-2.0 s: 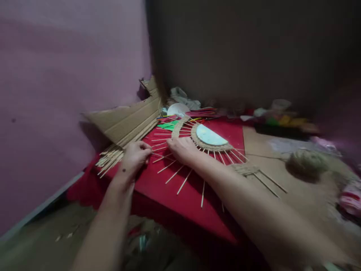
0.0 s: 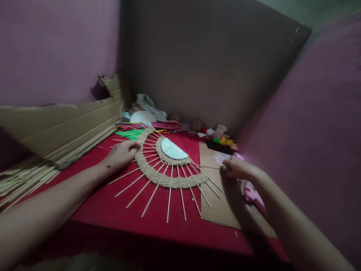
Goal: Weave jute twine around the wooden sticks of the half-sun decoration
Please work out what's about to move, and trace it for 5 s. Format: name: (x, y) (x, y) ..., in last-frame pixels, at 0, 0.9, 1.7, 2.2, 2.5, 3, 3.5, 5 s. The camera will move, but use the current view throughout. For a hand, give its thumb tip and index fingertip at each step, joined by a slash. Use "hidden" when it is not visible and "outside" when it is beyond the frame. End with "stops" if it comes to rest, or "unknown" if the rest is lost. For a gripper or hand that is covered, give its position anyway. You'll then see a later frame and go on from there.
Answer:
ball of jute twine: (227, 169) (195, 158) (186, 167) (185, 164) (187, 165) (188, 167) (187, 167) (185, 170)
left hand: (138, 150)/(141, 148) (146, 137)/(145, 133) (181, 162)/(183, 164) (178, 161)/(182, 160) (183, 161)/(187, 161) (186, 168)/(188, 167) (185, 163)/(186, 165) (180, 164)/(183, 165)
right hand: (229, 172)/(225, 167) (191, 165)/(196, 139) (184, 173)/(185, 149) (181, 170)/(181, 154) (183, 169)/(180, 156) (183, 173)/(180, 165) (183, 174)/(180, 157) (183, 175)/(183, 152)

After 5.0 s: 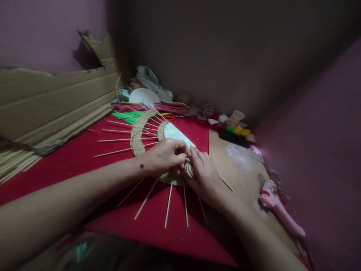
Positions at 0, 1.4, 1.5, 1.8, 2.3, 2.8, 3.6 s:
ball of jute twine: (190, 168) (195, 170) (194, 170) (195, 167) (213, 158) (217, 158) (214, 156)
left hand: (185, 157)/(187, 158) (85, 193)/(97, 186) (160, 170)/(160, 171) (191, 158)/(185, 163) unknown
right hand: (187, 170)/(189, 143) (192, 173)/(187, 156) (191, 175)/(188, 157) (191, 174)/(187, 159) (218, 147)/(210, 153) (217, 147)/(212, 149) (214, 143)/(214, 146)

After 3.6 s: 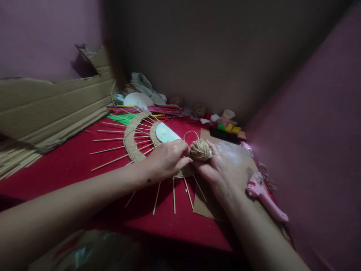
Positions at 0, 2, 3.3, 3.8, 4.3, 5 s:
ball of jute twine: (201, 151) (193, 158) (194, 155) (211, 134) (164, 102) (164, 102)
left hand: (189, 158)/(185, 158) (197, 158)/(194, 162) unknown
right hand: (201, 139)/(201, 141) (198, 144)/(185, 145) (204, 142)/(198, 147) (207, 123)/(208, 123) (223, 39)/(221, 42) unknown

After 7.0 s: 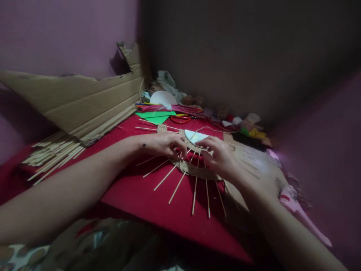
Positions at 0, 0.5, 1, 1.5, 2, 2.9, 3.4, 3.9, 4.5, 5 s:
left hand: (178, 157)/(182, 160) (176, 155)/(174, 158) (170, 158)/(169, 162) (154, 159)/(149, 161) (156, 163)/(154, 166) (132, 173)/(128, 177) (161, 137)/(158, 139) (151, 135)/(151, 137) (146, 137)/(146, 139) (129, 156)/(125, 161)
right hand: (204, 150)/(194, 145) (195, 161)/(187, 158) (186, 166)/(177, 162) (187, 172)/(170, 169) (175, 165)/(170, 170) (167, 161)/(168, 163) (172, 157)/(168, 158) (170, 159)/(163, 160) (159, 151)/(155, 148) (157, 149)/(156, 151)

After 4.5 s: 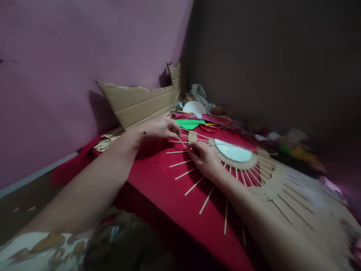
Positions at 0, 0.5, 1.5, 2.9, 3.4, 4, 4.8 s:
half-sun stick and jute decoration: (230, 169) (230, 169) (230, 169) (225, 161) stops
left hand: (180, 139)/(179, 141) (165, 154)/(161, 158) (185, 131)/(185, 135) (186, 141)/(183, 144) stops
right hand: (190, 154)/(186, 151) (188, 152)/(187, 154) (191, 152)/(189, 157) (261, 157)/(254, 154) (282, 184)/(279, 190) (254, 202)/(256, 208) (199, 150)/(192, 150)

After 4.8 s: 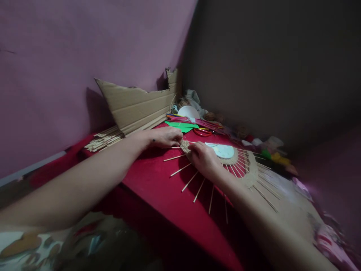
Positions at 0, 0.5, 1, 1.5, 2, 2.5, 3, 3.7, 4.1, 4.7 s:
left hand: (179, 145)/(178, 146) (170, 132)/(178, 129) (177, 142)/(176, 145) (176, 141)/(175, 143) (163, 140)/(159, 143) (158, 148)/(154, 150) (164, 136)/(161, 140) (172, 136)/(169, 138) (171, 136)/(167, 138) (160, 141)/(156, 144)
right hand: (193, 153)/(187, 152) (185, 154)/(182, 154) (186, 155)/(184, 155) (185, 155)/(178, 152) (183, 156)/(179, 157) (183, 156)/(180, 157) (183, 160)/(179, 159) (184, 153)/(178, 151) (177, 143)/(174, 143) (181, 139)/(177, 141)

